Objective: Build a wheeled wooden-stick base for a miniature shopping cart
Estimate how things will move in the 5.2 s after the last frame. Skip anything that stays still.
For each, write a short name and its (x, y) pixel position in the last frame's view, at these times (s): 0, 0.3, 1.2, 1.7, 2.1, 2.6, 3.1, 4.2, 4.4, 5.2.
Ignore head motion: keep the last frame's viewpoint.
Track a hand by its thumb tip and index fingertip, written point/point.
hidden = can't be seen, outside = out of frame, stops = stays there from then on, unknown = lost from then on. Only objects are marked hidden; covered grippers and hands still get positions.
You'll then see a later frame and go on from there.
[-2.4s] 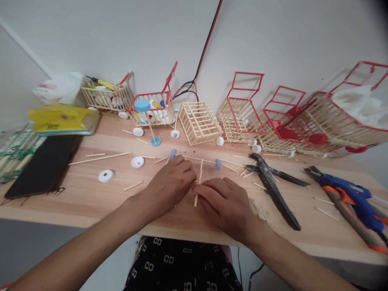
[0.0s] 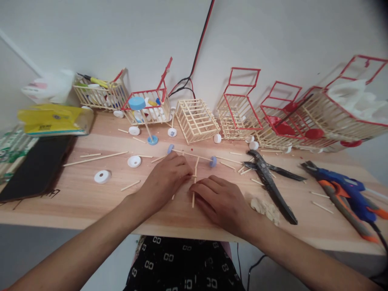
left hand: (192, 174)/(190, 180) (179, 159)/(184, 159) (178, 183)/(187, 178) (177, 194)/(188, 185) (182, 200)/(192, 191) (181, 202)/(190, 194) (185, 201)/(190, 199) (183, 203)/(187, 199) (184, 208)/(188, 198) (189, 166)/(188, 173)
right hand: (197, 195)/(193, 196) (198, 194)/(193, 193) (197, 191)/(192, 189) (195, 188)/(190, 186) (195, 188)/(189, 184) (208, 178)/(203, 172) (200, 176)/(200, 178) (203, 197)/(196, 197) (202, 197)/(195, 197) (223, 163)/(220, 153)

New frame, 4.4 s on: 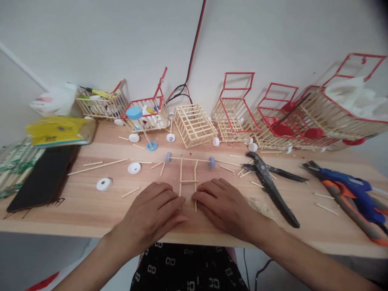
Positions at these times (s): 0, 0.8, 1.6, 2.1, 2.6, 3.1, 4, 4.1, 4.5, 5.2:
wooden stick frame with blue wheels: (189, 177) (193, 175) (195, 175) (195, 175) (194, 176) (193, 178) (192, 181) (192, 181) (199, 167) (188, 179)
left hand: (183, 214)/(187, 204) (187, 171)/(187, 178) (196, 172)/(190, 175) (195, 171)/(190, 176) (196, 170)/(191, 175) (194, 168)/(190, 172) (195, 168)/(192, 174) (196, 167)/(193, 175) (196, 167)/(193, 175) (177, 153)/(178, 153)
right hand: (201, 202)/(195, 202) (221, 167)/(218, 157) (216, 168)/(216, 165) (217, 169)/(217, 166) (217, 170)/(217, 167) (216, 170)/(217, 167) (215, 171)/(216, 168) (215, 171)/(216, 168) (215, 171)/(215, 168) (215, 170)/(214, 162)

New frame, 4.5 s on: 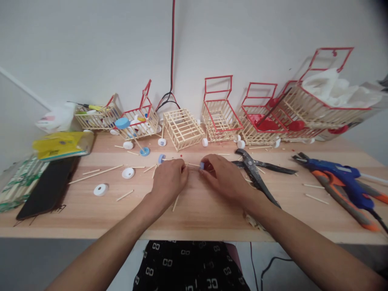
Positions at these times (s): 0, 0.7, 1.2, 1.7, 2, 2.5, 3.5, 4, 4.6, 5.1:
wooden stick frame with blue wheels: (189, 167) (177, 180) (175, 179) (171, 180) (171, 180) (174, 181) (177, 179) stops
blue hot glue gun: (345, 175) (345, 175) (345, 175) (345, 175) (345, 175) (345, 175) (345, 175) (360, 168) outside (269, 178)
left hand: (184, 168)/(183, 175) (164, 156)/(165, 156) (167, 149)/(171, 150) (163, 152)/(162, 154) (169, 163)/(170, 164) (173, 176)/(173, 180) (170, 173)/(169, 178) (171, 175)/(173, 179) (176, 190)/(174, 187) (173, 184)/(171, 190)
right hand: (203, 171)/(203, 167) (203, 169)/(203, 161) (214, 157)/(211, 151) (264, 179)/(264, 188) (207, 218)/(201, 208) (202, 211)/(195, 203) (342, 195)/(342, 197) unknown

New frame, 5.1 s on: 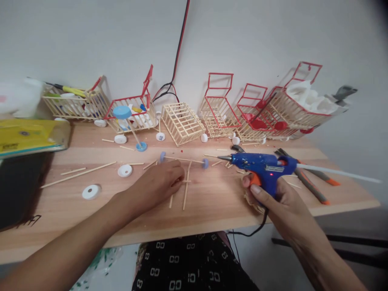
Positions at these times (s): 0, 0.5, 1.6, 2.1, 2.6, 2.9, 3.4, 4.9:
blue hot glue gun: (267, 170) (237, 188) (222, 187) stops
right hand: (250, 186)/(248, 181) (230, 204)/(225, 205) (223, 201)/(217, 196) (222, 200)/(219, 196) (221, 200)/(219, 197) (221, 200)/(221, 199) (221, 200)/(222, 200) (221, 200)/(217, 194)

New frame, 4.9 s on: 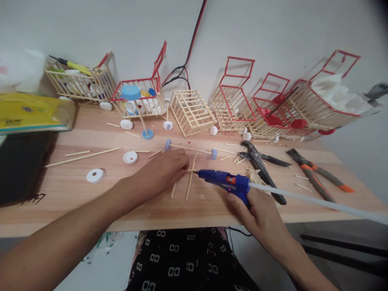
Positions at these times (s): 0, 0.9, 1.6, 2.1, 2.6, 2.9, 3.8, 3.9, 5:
blue hot glue gun: (232, 184) (231, 185) (261, 169) (347, 167) (331, 174) stops
right hand: (229, 195)/(224, 189) (229, 195)/(223, 190) (268, 172)/(250, 183) (355, 158)/(335, 174) (347, 169)/(344, 183) (278, 177)/(269, 171) (194, 195)/(190, 195) stops

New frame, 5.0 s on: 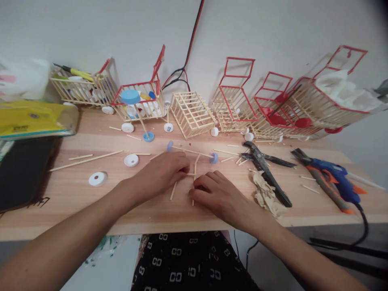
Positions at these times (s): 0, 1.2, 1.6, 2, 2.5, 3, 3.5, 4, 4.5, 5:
wooden stick frame with blue wheels: (192, 170) (188, 169) (188, 169) (192, 168) (191, 160) (192, 157) stops
left hand: (185, 172)/(184, 178) (180, 142)/(185, 141) (187, 148)/(192, 152) (185, 150)/(189, 153) (186, 148)/(183, 153) (187, 144)/(184, 150) (186, 144)/(181, 150) (184, 141)/(183, 143) (194, 170)/(187, 173) (192, 168)/(189, 175)
right hand: (198, 197)/(194, 199) (225, 161)/(223, 152) (217, 165)/(213, 156) (217, 155)/(213, 148) (219, 145)/(211, 154) (210, 160)/(201, 174) (209, 161)/(209, 174) (207, 164)/(207, 176) (206, 165)/(206, 178) (205, 167)/(206, 179)

